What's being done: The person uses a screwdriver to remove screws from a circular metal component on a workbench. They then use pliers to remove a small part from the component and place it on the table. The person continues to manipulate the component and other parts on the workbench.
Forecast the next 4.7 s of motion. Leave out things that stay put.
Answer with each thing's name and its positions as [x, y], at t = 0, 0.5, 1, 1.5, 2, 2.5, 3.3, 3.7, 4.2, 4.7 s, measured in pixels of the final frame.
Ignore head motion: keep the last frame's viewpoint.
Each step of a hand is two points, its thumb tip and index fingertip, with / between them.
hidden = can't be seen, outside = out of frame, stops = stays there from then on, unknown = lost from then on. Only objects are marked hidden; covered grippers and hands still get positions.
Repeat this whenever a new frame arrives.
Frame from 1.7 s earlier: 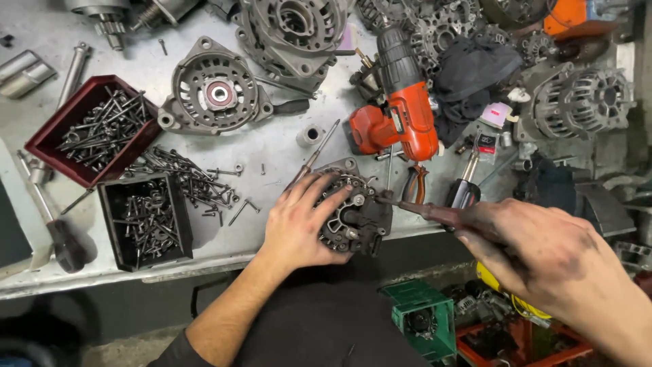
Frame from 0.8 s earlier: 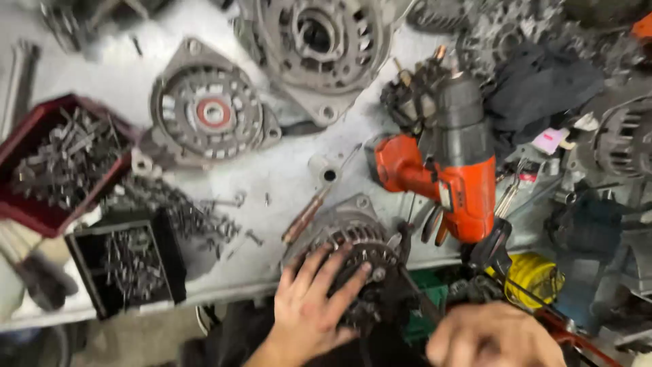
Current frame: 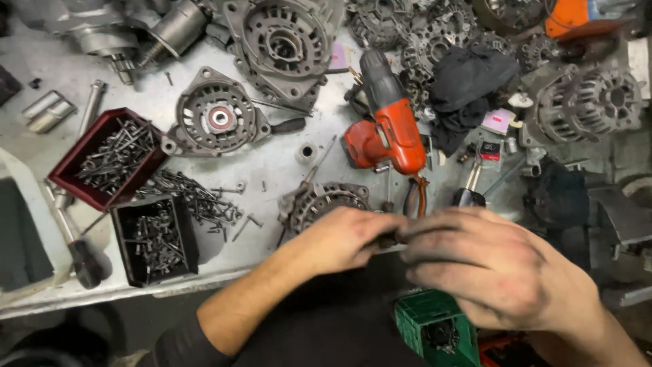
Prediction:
brown-handled screwdriver with metal end cap: [401, 236] [423, 278] [422, 306] [421, 335] [422, 341] hidden hidden [438, 328] [436, 339] [431, 353]
round metal alternator body: [326, 212] [332, 227] [337, 237] [346, 252] [338, 255] [351, 270] [341, 262] [348, 280] [342, 262] [341, 259]
left hand: [375, 251]/[399, 219] [380, 261]/[377, 240] [389, 266]/[369, 249] [378, 280]/[375, 256] [380, 274]/[359, 262] [395, 289]/[376, 268] [384, 277]/[370, 260] [395, 292]/[387, 269] [389, 277]/[369, 253] [381, 263]/[360, 243]
right hand: [441, 277]/[417, 258] [408, 313]/[401, 267] [425, 322]/[412, 298] [417, 335]/[406, 324] [414, 360]/[401, 337] [423, 352]/[419, 343] [439, 364]/[392, 354] [408, 350]/[393, 329] [412, 366]/[384, 332] outside/[405, 325]

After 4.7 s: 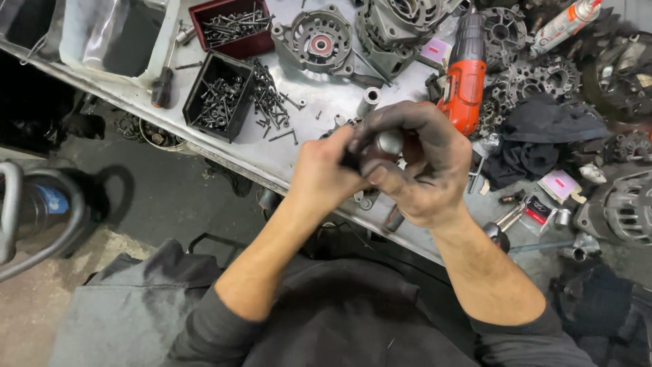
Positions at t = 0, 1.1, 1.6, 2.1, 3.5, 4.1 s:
brown-handled screwdriver with metal end cap: [385, 149] [385, 169] [382, 178] [409, 155] [362, 164] [389, 179]
round metal alternator body: [348, 141] [344, 148] [347, 150] [350, 151] [355, 143] [361, 146]
left hand: [377, 168]/[371, 137] [382, 196]/[390, 154] [393, 189]/[374, 155] [384, 190]/[393, 151] [334, 188]/[363, 171] [341, 197]/[360, 170]
right hand: [366, 162]/[377, 128] [420, 197]/[386, 175] [388, 204]/[373, 156] [370, 163]/[384, 118] [335, 156]/[363, 150] [363, 159]/[400, 154]

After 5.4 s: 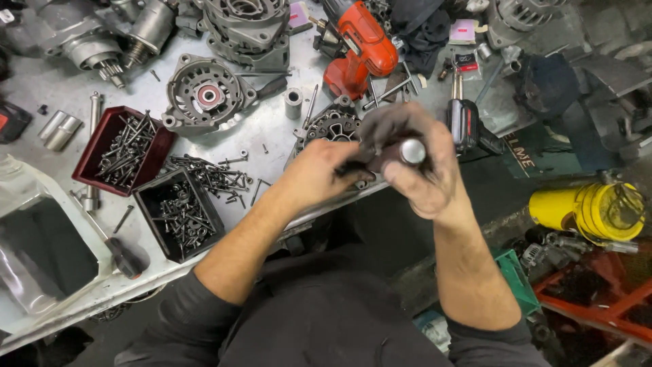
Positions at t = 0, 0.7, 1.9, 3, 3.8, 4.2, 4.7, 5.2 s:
brown-handled screwdriver with metal end cap: [397, 155] [388, 138] [402, 138] [402, 125] [469, 127] [447, 115] [438, 104] [426, 116]
round metal alternator body: [334, 138] [328, 137] [339, 135] [347, 133] [348, 139] [347, 140] [349, 140] [345, 147]
left hand: [361, 180]/[366, 155] [365, 178]/[375, 147] [364, 179]/[372, 153] [366, 182]/[366, 140] [355, 187]/[358, 165] [357, 184]/[352, 165] [359, 188]/[352, 169] [350, 193]/[354, 171]
right hand: [381, 164]/[385, 139] [365, 148]/[383, 102] [362, 144]/[393, 93] [371, 135]/[389, 113] [457, 124]/[475, 107] [436, 124]/[453, 110] [403, 132]/[417, 118] [396, 124]/[415, 108]

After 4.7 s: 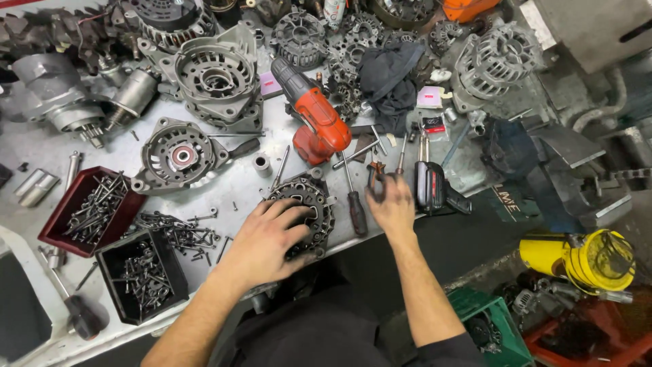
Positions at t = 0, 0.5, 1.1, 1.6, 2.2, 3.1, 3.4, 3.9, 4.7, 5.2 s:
brown-handled screwdriver with metal end cap: [400, 165] [389, 176] stops
round metal alternator body: [301, 211] [297, 217] [296, 212] [294, 220] [284, 219] stops
orange-handled needle-nose pliers: [376, 173] [370, 168] [394, 236] [349, 292] [306, 312] [301, 310] [303, 309] [305, 307] [304, 309] [298, 316]
black plastic voltage regulator: hidden hidden hidden hidden [263, 233] [268, 240] [265, 244] [269, 246] [279, 238] [271, 241]
left hand: [308, 259]/[303, 239] [299, 264]/[304, 241] [304, 246]/[298, 228] [290, 231]/[285, 218] [249, 237]/[239, 203] [282, 265]/[270, 206] [279, 261]/[264, 230] [282, 267]/[274, 243] [287, 267]/[292, 243] [276, 275]/[279, 242]
right hand: [367, 191]/[381, 177] [364, 180]/[382, 166] [406, 242]/[399, 231] [353, 299]/[350, 278] [320, 315]/[313, 305] [314, 315]/[305, 304] [318, 315]/[309, 304] [315, 312]/[310, 300] [324, 313]/[310, 305] [303, 327]/[309, 316]

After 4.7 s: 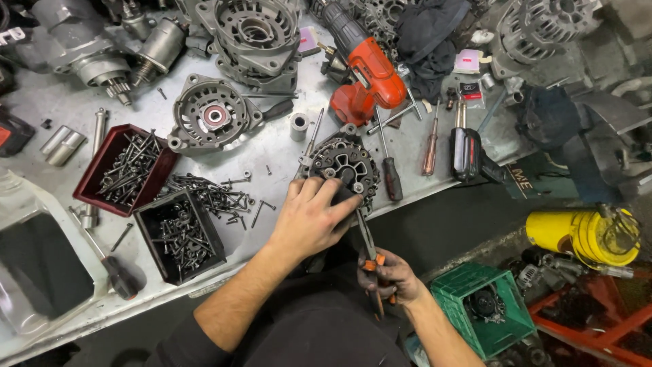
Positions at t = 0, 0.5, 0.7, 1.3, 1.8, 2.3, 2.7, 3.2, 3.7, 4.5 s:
orange-handled needle-nose pliers: [372, 261] [372, 265] [363, 280] [357, 278] [374, 274] [391, 271] [419, 172] [401, 164] stops
black plastic voltage regulator: [341, 194] [336, 196] [331, 196] [331, 196] [336, 199] [311, 216] [281, 230] [260, 246] [255, 243] [308, 233]
left hand: [350, 222]/[358, 198] [341, 229]/[350, 194] [329, 247]/[343, 225] [267, 213]/[274, 207] [325, 217]/[314, 192] [304, 233]/[293, 211] [285, 243]/[271, 225] [262, 261]/[248, 248] [256, 260]/[239, 252] [248, 213]/[260, 212]
right hand: [380, 268]/[363, 261] [364, 279]/[366, 270] [360, 295]/[358, 285] [364, 290]/[349, 275] [379, 292]/[361, 280] [397, 284]/[379, 261] [412, 184]/[421, 172] [363, 239]/[380, 230] [293, 239]/[292, 200] [325, 229]/[314, 212]

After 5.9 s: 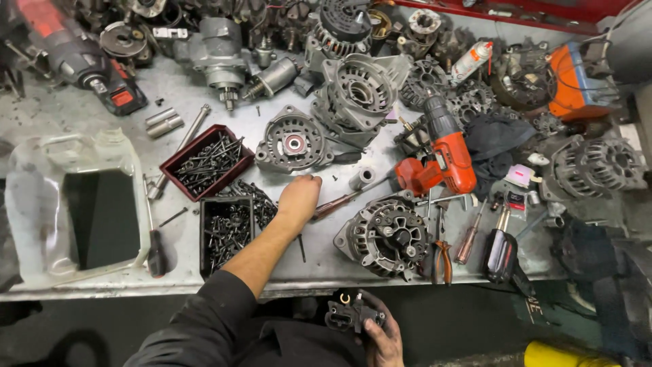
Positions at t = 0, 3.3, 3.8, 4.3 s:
black plastic voltage regulator: [352, 315] hidden hidden [392, 292]

